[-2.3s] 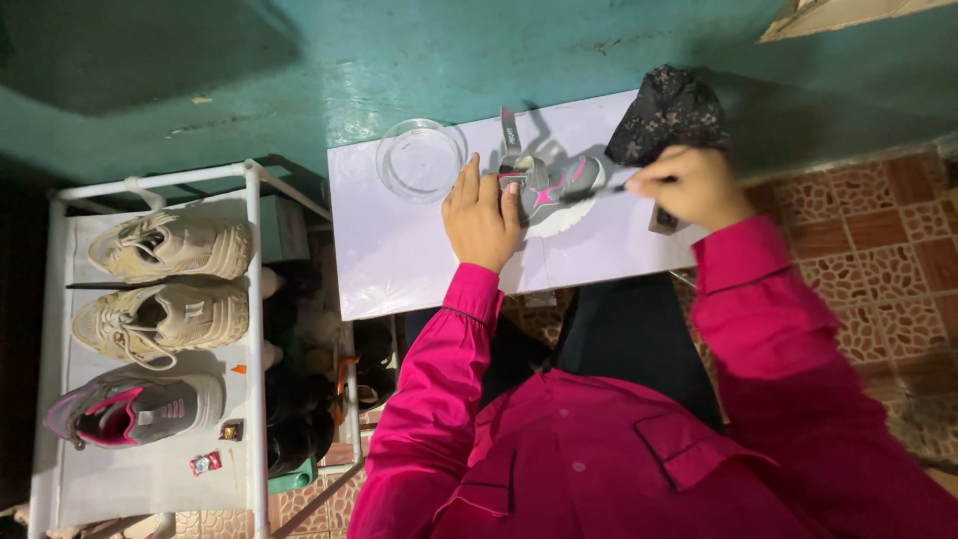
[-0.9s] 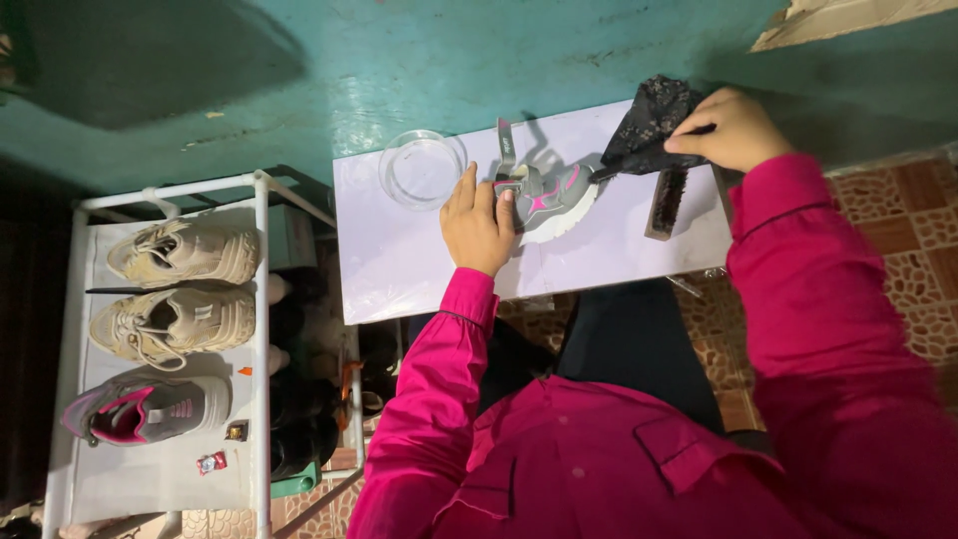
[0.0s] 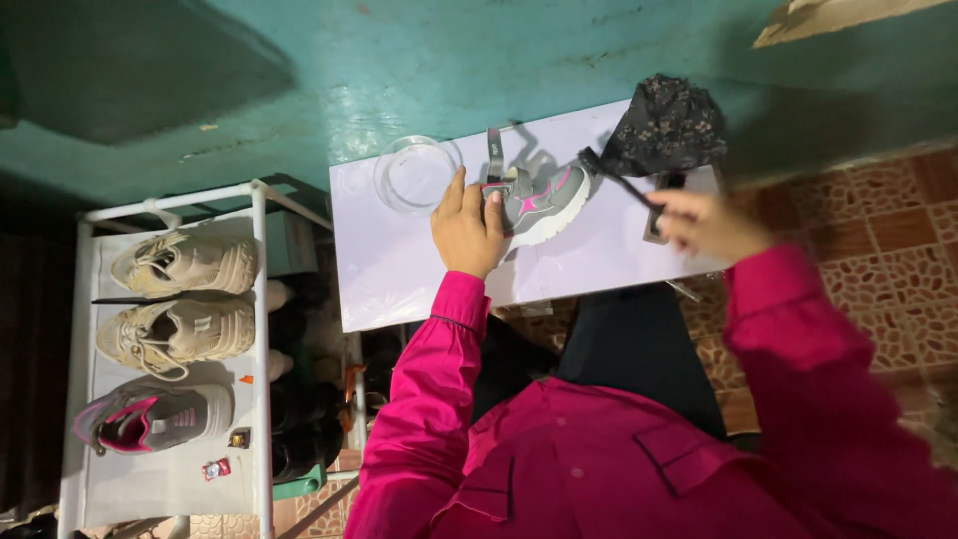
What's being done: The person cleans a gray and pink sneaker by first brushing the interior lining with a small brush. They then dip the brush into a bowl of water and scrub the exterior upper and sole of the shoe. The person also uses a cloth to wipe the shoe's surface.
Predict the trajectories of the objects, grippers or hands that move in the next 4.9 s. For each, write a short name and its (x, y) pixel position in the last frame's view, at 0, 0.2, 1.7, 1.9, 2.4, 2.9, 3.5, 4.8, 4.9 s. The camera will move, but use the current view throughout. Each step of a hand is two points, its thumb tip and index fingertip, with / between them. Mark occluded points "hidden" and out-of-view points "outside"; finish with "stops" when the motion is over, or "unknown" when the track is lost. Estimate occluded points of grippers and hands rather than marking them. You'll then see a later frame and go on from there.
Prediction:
small black brush: (621, 183) (607, 208) (610, 222) (617, 192) (619, 196) (622, 191) (629, 189) (598, 206) (589, 222)
right hand: (665, 221)/(648, 200) (623, 251)/(614, 222) (632, 250)/(626, 235) (637, 224)/(629, 211) (642, 226)/(634, 216) (646, 221)/(642, 207) (647, 222)/(644, 210) (633, 243)/(625, 222) (626, 254)/(619, 234)

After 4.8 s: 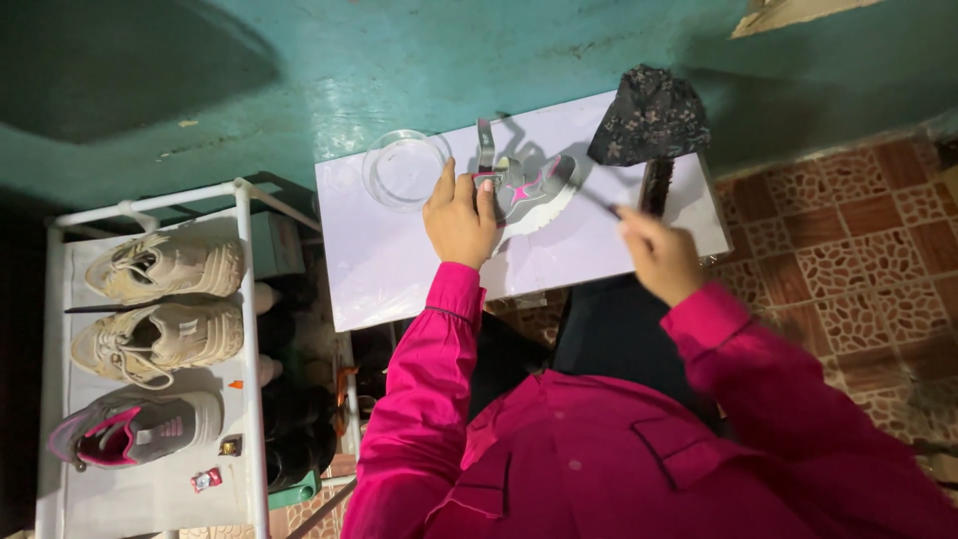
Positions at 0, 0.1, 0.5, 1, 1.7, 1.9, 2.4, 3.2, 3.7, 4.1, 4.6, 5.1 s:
small black brush: (590, 196) (581, 212) (607, 201) (607, 209) (598, 211) (576, 234) (581, 223) (573, 224) (560, 254) (587, 232) (600, 206) (613, 183)
right hand: (625, 231)/(617, 210) (619, 242)/(612, 223) (639, 238)/(633, 215) (635, 243)/(632, 221) (632, 239)/(625, 220) (616, 258)/(607, 240) (612, 255)/(609, 233) (610, 252)/(598, 235) (599, 270)/(584, 259) (622, 257)/(614, 243) (630, 233)/(628, 216) (638, 213)/(636, 195)

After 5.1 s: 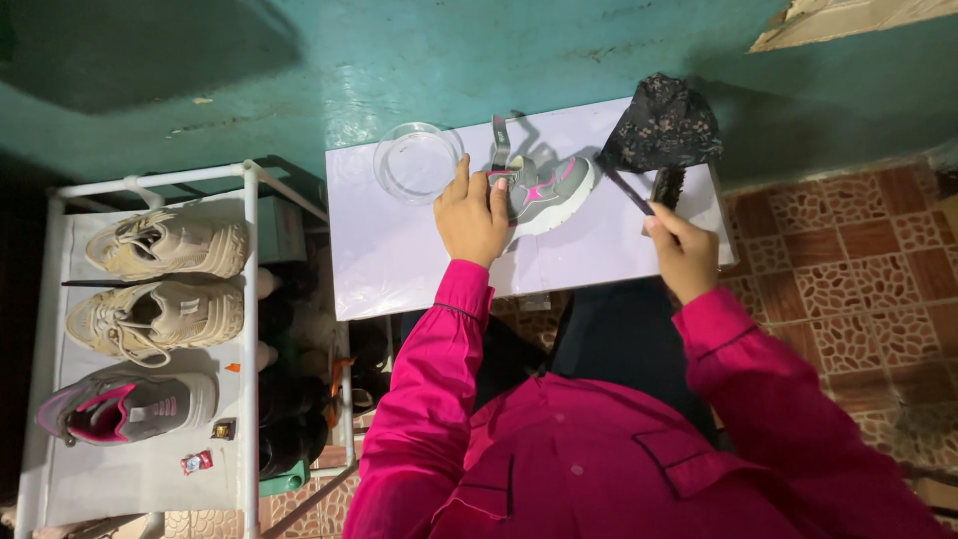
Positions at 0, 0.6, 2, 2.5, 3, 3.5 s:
small black brush: (626, 189) (597, 208) (603, 212) (594, 211) (589, 215) (617, 194)
right hand: (650, 220)/(648, 202) (630, 234)/(626, 216) (639, 232)/(634, 214) (632, 230)/(628, 215) (627, 232)/(623, 216) (652, 222)/(649, 199)

